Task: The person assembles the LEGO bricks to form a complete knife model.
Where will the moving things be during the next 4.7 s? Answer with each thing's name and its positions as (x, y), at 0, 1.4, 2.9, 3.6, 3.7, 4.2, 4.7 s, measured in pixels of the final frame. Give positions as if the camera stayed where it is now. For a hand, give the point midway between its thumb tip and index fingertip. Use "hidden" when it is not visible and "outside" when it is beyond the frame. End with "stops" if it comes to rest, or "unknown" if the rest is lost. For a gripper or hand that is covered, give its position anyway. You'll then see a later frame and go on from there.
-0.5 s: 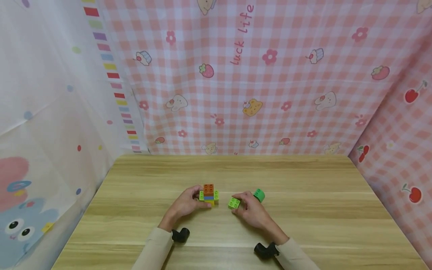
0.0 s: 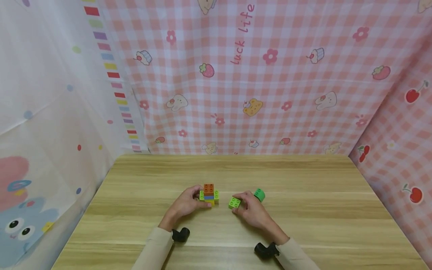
lime green square brick: (234, 202) (223, 182) (209, 184) stops
right hand: (231, 200) (219, 180) (207, 182) stops

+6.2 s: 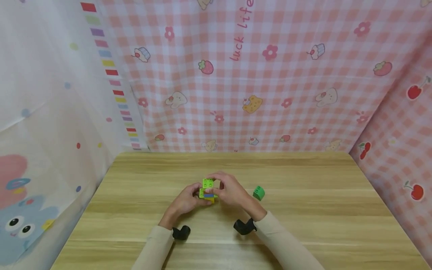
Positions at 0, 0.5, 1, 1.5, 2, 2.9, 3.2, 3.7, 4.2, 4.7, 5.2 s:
dark green curved brick: (259, 193) (259, 193) (259, 193) (259, 193) (259, 192) (259, 193) (258, 192) (252, 184) (239, 177) (224, 175) (212, 177)
right hand: (205, 183) (220, 177) (242, 174) (255, 180) (254, 186) (253, 190) (253, 189) (248, 181) (235, 174) (223, 172) (210, 175)

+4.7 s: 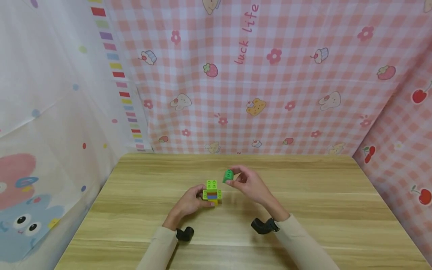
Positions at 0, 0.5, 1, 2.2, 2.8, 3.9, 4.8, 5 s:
dark green curved brick: (228, 176) (216, 178) (212, 179) stops
right hand: (227, 173) (213, 176) (209, 178) stops

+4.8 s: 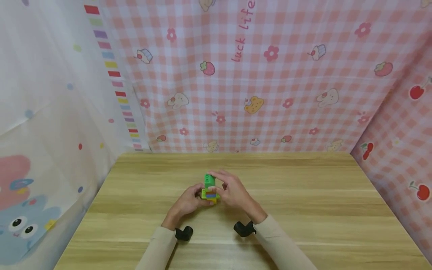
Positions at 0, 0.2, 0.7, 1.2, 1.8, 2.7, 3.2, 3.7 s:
multicolored LEGO brick stack: (211, 196) (211, 196) (211, 196) (213, 195) (222, 193) (233, 196) stops
lime green square brick: (210, 189) (210, 189) (210, 189) (212, 185) (220, 176) (233, 179) stops
dark green curved brick: (210, 181) (210, 181) (210, 181) (211, 175) (220, 168) (232, 173) stops
left hand: (211, 195) (211, 195) (211, 195) (213, 190) (219, 184) (231, 190) stops
right hand: (208, 178) (208, 179) (208, 179) (211, 176) (221, 172) (232, 180) stops

